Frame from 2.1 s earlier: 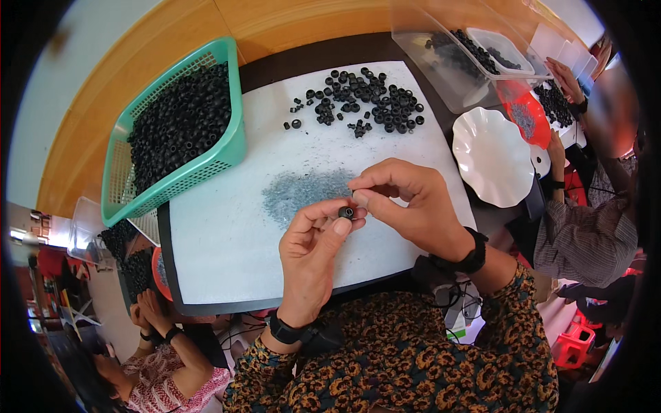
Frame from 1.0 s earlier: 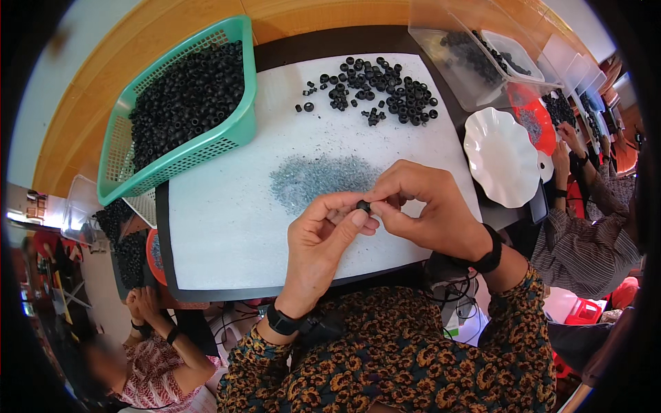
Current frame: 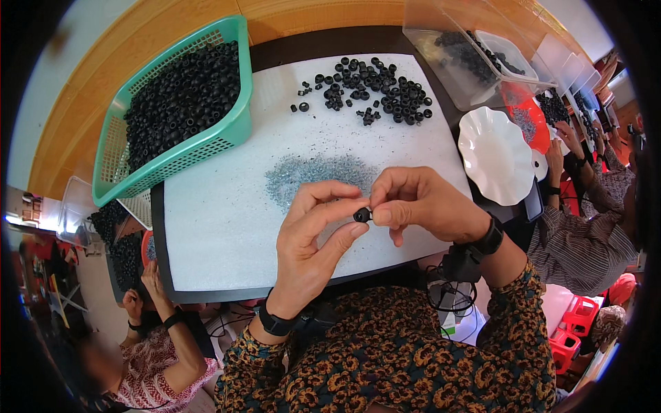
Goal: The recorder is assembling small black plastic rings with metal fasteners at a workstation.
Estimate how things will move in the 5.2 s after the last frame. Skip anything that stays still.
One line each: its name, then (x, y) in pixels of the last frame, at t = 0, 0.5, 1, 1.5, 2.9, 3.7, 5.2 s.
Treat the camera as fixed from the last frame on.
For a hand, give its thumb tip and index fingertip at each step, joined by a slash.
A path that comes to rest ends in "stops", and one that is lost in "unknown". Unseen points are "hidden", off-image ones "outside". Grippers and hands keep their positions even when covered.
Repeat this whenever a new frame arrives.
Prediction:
black plastic ring: hidden hidden hidden hidden (370, 242) (323, 229) (337, 217)
left hand: (360, 226)/(363, 203) (368, 230)/(379, 204) (353, 225)/(356, 195) (362, 236)/(370, 212) (366, 253)/(374, 233) (322, 241)/(321, 219) (336, 228)/(339, 210)
right hand: (379, 212)/(372, 211) (379, 218)/(367, 228) (501, 18)/(474, 15) (371, 99)/(368, 93) (385, 251)/(383, 239) (386, 173)/(390, 169) (377, 96)/(379, 97)

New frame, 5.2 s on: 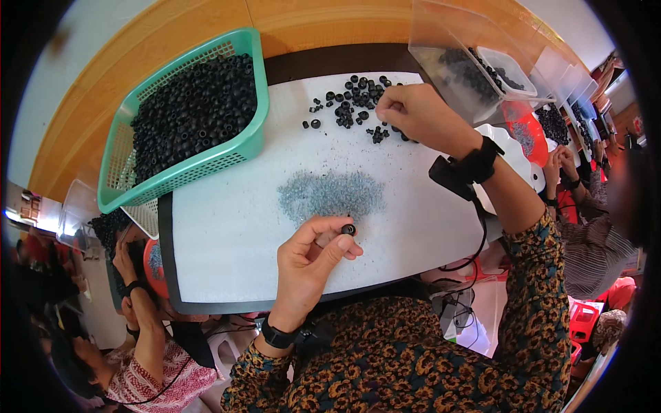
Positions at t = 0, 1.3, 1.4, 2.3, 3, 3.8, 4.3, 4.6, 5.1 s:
black plastic ring: (348, 230) (357, 221) (359, 221) (369, 238) hidden hidden hidden hidden hidden
black plastic ring: hidden hidden hidden hidden hidden (333, 108) (361, 185) (374, 227) (366, 235)
left hand: (347, 241)/(349, 223) (355, 232)/(356, 211) (356, 232)/(357, 211) (368, 245)/(376, 223) (363, 248)/(368, 218) (365, 256)/(375, 234) (349, 220)/(350, 198) (370, 234)/(372, 219) (364, 242)/(366, 227)
right hand: (385, 115)/(386, 115) (373, 220)/(371, 215) (373, 224)/(372, 215) (382, 229)/(369, 246) (507, 43)/(476, 41) (335, 112)/(333, 107) (371, 190)/(359, 180) (388, 232)/(373, 222) (396, 174)/(392, 169)

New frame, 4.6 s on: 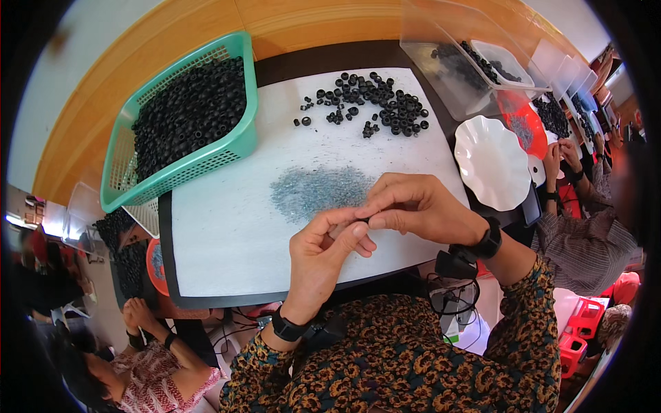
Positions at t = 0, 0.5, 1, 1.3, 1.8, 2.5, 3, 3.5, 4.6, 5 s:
black plastic ring: (364, 220) (358, 228) (321, 234) (295, 229) (309, 231) (337, 228) (359, 226) (360, 215) (348, 218) (350, 214)
small black insert: hidden hidden (362, 153) (362, 153) (362, 153) (362, 153) (362, 153) (362, 153) (370, 169) (374, 176)
left hand: (360, 228)/(363, 212) (355, 236)/(358, 221) (318, 243)/(320, 227) (288, 239)/(292, 220) (305, 240)/(308, 222) (335, 237)/(336, 219) (357, 237)/(360, 214) (357, 228)/(359, 207) (347, 226)/(349, 210) (346, 223)/(350, 205)
right hand: (377, 224)/(363, 215) (387, 168)/(384, 164) (384, 168)/(384, 164) (389, 213)/(387, 205) (382, 210)/(390, 202) (388, 201)/(390, 195) (385, 203)/(385, 200) (390, 210)/(379, 203) (362, 150)/(362, 143) (382, 180)/(366, 175)

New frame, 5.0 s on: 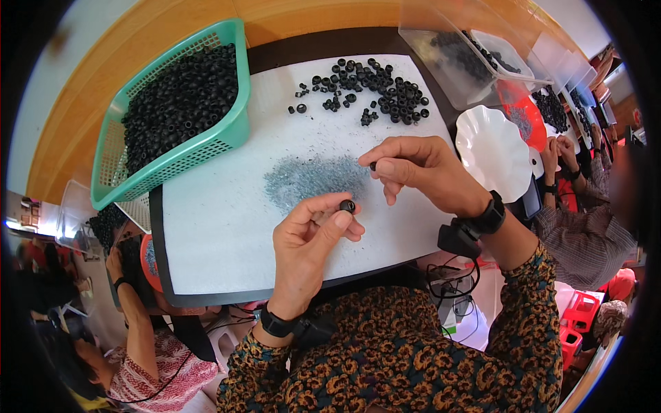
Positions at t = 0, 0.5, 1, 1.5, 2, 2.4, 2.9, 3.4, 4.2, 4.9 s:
black plastic ring: (347, 206) (361, 205) (359, 203) (361, 205) (365, 216) (369, 218) (365, 217) (372, 226) (320, 108) (280, 31)
small black insert: (373, 166) (378, 193) (372, 198) hidden hidden hidden hidden hidden hidden hidden
left hand: (344, 216)/(348, 197) (353, 214)/(355, 192) (349, 213)/(352, 192) (353, 212)/(359, 192) (362, 227)/(363, 199) (368, 230)/(367, 204) (364, 230)/(362, 203) (373, 238)/(372, 214) (355, 228)/(354, 197) (349, 236)/(353, 209)
right hand: (381, 170)/(364, 165) (388, 194)/(372, 187) (383, 201)/(371, 192) (376, 210)/(373, 200) (375, 212)/(371, 216) (386, 214)/(373, 229) (385, 215)/(373, 216) (385, 219)/(374, 225) (470, 62)/(444, 74) (351, 37)/(349, 38)

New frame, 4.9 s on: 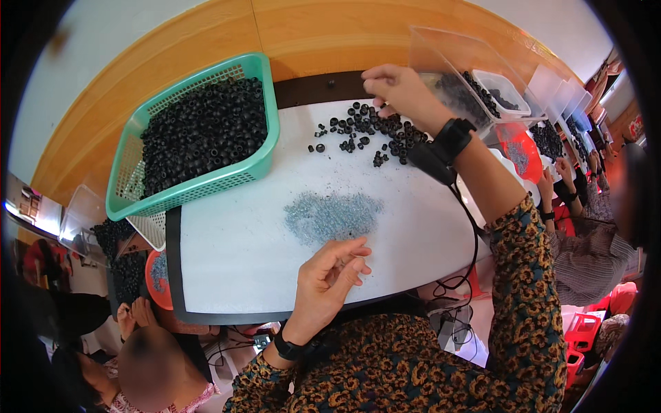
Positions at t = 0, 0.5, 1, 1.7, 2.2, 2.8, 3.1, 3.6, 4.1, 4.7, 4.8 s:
black plastic ring: (320, 148) (320, 148) (320, 148) (320, 148) (324, 165) (353, 253) (365, 285) (345, 294) (292, 276) (301, 270) (301, 270)
left hand: (360, 264)/(363, 241) (362, 268)/(367, 245) (364, 274)/(369, 258) (364, 267)/(371, 251) (351, 260)/(355, 240) (351, 265)/(347, 246) (362, 292)/(363, 277) (343, 300)/(342, 286) (295, 284)/(286, 267) (304, 279)/(296, 263) (304, 279)/(297, 263)
right hand: (365, 84)/(362, 84) (323, 77)/(324, 79) (317, 88)/(316, 91) (333, 109)/(338, 107) (331, 172)/(328, 162) (365, 251)/(361, 250) (374, 281)/(366, 274) (359, 292)/(354, 284) (375, 250)/(373, 246) (356, 242)/(360, 237) (355, 241)/(359, 235)

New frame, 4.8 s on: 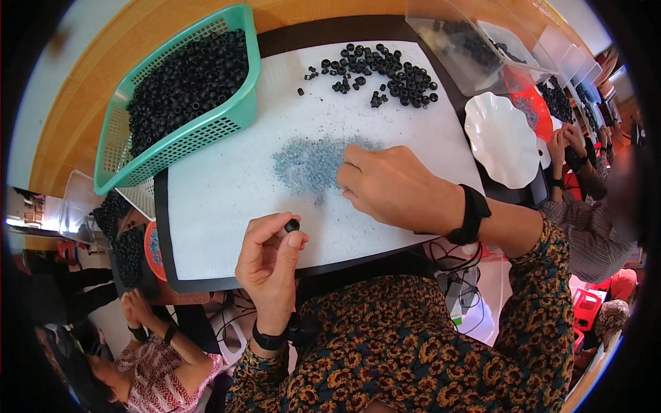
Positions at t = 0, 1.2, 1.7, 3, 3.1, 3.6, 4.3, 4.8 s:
black plastic ring: (291, 225) (355, 190) (365, 171) (349, 156) (350, 159) (360, 174) (346, 201) (359, 202)
small black insert: (301, 92) (301, 92) (301, 92) (301, 92) (301, 92) (301, 92) (301, 92) (324, 106)
tiny translucent fastener: hidden (353, 176) hidden (359, 145) (365, 146) hidden hidden hidden
left hand: (296, 236)/(287, 217) (355, 200)/(348, 180) (365, 180)/(359, 163) (350, 167)/(341, 143) (355, 174)/(347, 151) (360, 186)/(355, 168) (343, 215)/(343, 195) (357, 216)/(356, 195)
right hand: (353, 191)/(358, 184) (363, 178)/(358, 173) (372, 152)/(367, 159) (372, 153)/(362, 141) (380, 152)/(368, 142) (379, 172)/(372, 161) (319, 85)/(322, 89) (303, 93)/(304, 90)

